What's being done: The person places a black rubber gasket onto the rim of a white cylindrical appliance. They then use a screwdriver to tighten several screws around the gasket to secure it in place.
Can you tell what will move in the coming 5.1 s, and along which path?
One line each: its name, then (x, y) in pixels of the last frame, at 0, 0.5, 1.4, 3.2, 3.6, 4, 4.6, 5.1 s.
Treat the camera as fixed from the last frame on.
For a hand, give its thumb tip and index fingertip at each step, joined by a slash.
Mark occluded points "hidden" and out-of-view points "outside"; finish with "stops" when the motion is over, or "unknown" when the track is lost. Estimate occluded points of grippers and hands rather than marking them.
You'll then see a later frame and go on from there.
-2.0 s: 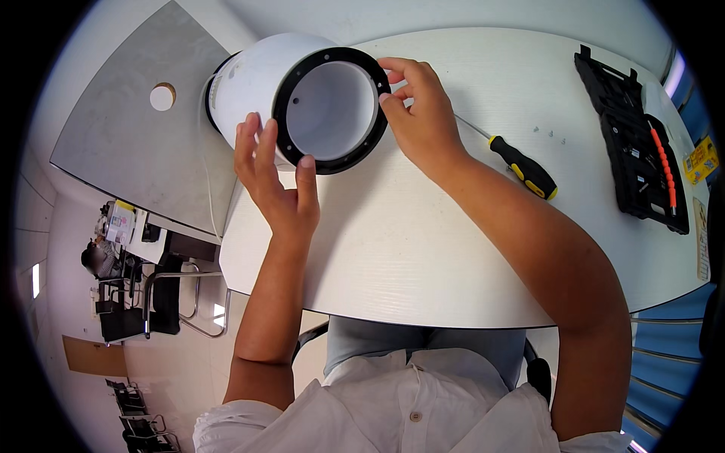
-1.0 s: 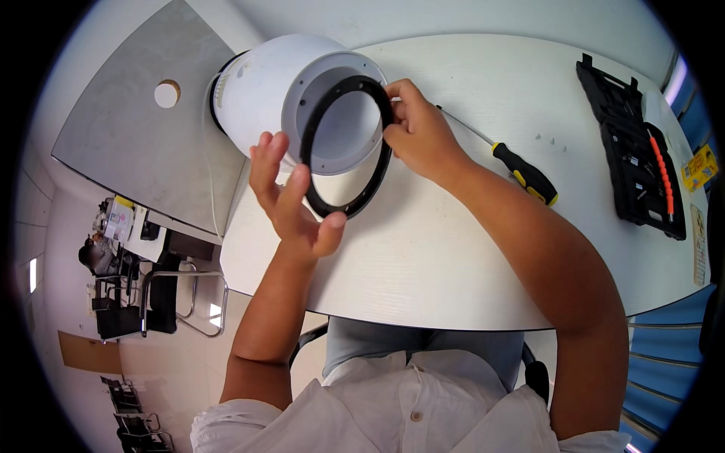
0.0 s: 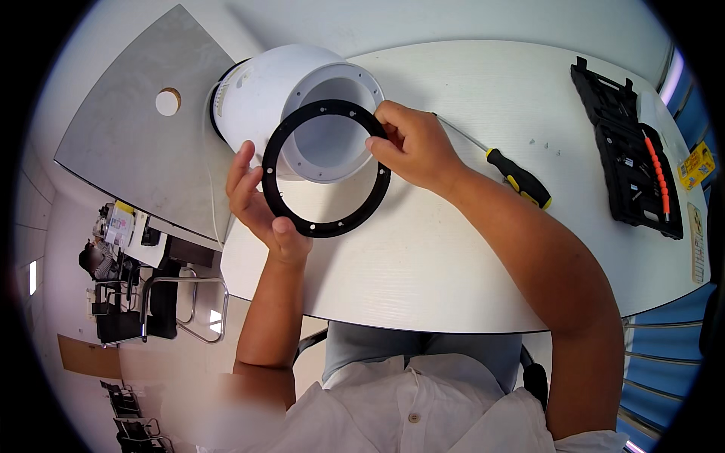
black rubber gasket ring: (326, 169) (340, 141) (334, 144) (351, 128) (347, 127) (356, 106) (349, 127) (340, 124)
left hand: (278, 226)/(255, 165) (290, 174)/(275, 153) (293, 149)/(288, 152) (285, 176)/(247, 138) (269, 185)/(245, 138) (293, 173)/(265, 133) (297, 172)/(270, 131) (308, 167)/(275, 130)
right hand: (367, 144)/(384, 138) (376, 110)/(381, 94) (360, 107)/(345, 93) (379, 96)/(371, 66) (380, 97)/(373, 72) (396, 77)/(394, 62) (382, 93)/(374, 76) (387, 106)/(370, 64)

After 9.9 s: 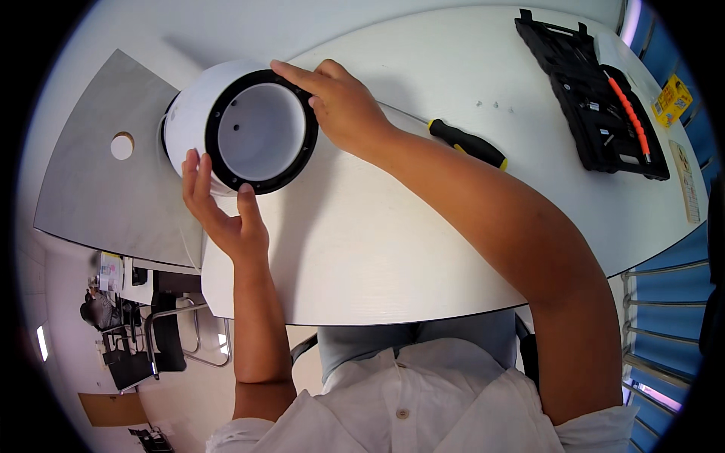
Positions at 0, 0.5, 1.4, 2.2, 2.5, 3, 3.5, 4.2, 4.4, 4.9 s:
right hand: (318, 101)/(279, 69) (315, 98)/(305, 78) stops

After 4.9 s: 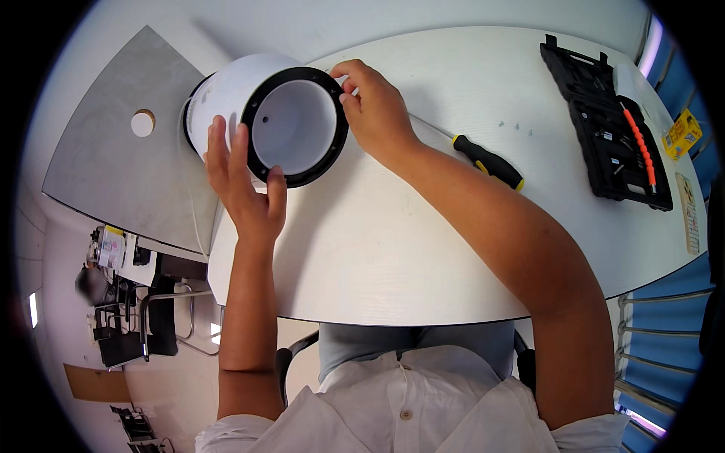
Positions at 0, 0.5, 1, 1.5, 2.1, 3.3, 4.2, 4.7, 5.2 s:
black and yellow screwdriver: (468, 148) (468, 148) (468, 148) (474, 138) (526, 187) (440, 194) (427, 207) (415, 204) (411, 211)
small silver screw: hidden hidden (437, 171) (437, 171) (405, 176) (283, 176) (273, 181) (263, 189) (259, 190)
left hand: (270, 167)/(248, 126) (281, 164)/(269, 134) (275, 165)/(271, 135) (275, 163)/(271, 135) (279, 166)/(277, 139) (298, 157)/(286, 145) (282, 161)/(287, 140) stops
right hand: (345, 97)/(337, 77) (347, 97)/(338, 79) (405, 71)/(403, 47) (494, 150)/(486, 129) (573, 206)/(552, 182) (488, 214)/(458, 180) (479, 229)/(445, 192) (476, 222)/(434, 185) (475, 232)/(432, 192)

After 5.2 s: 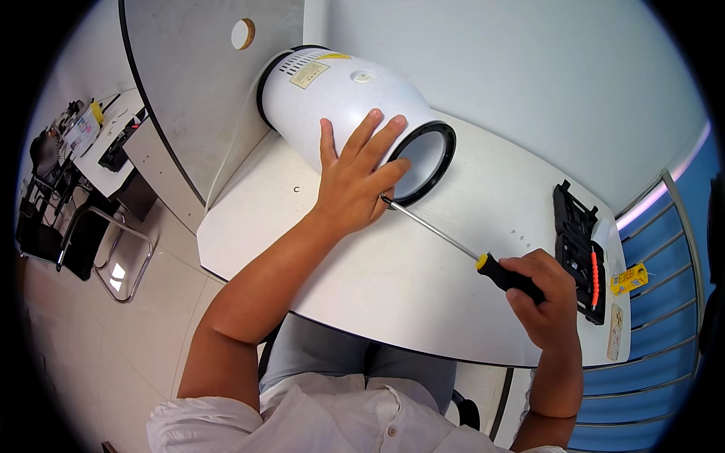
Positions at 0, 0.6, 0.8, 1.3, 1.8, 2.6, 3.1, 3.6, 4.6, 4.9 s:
black and yellow screwdriver: (494, 270) (495, 272) (495, 272) (503, 255) (565, 241) (458, 145) (457, 142) (459, 143) stops
small silver screw: (383, 197) (386, 193) (388, 191) (386, 192) (497, 131) hidden hidden hidden hidden hidden
left hand: (378, 176)/(401, 168) (376, 177)/(401, 168) (376, 178)/(401, 168) (376, 178)/(401, 169) (378, 177)/(409, 160) (363, 169)/(387, 144) (365, 165)/(390, 143) (369, 163)/(394, 131) (409, 200)/(392, 117) (404, 201)/(394, 119)
right hand: (514, 293)/(506, 263) (513, 296)/(508, 265) (513, 299)/(509, 267) (528, 285)/(520, 252) (575, 269)/(572, 243) (451, 167)/(446, 156) (449, 166)/(444, 155) (453, 165)/(445, 153) stops

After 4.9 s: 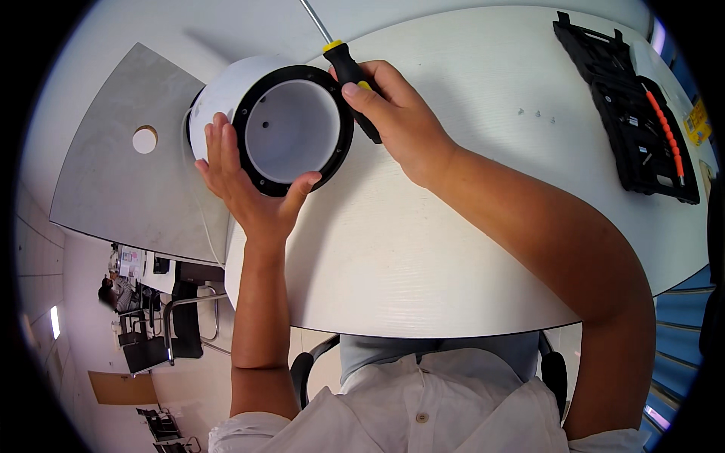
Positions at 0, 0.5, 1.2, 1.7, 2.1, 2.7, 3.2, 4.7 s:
left hand: (325, 173)/(225, 124) (324, 166)/(229, 124) (280, 172)/(230, 122) stops

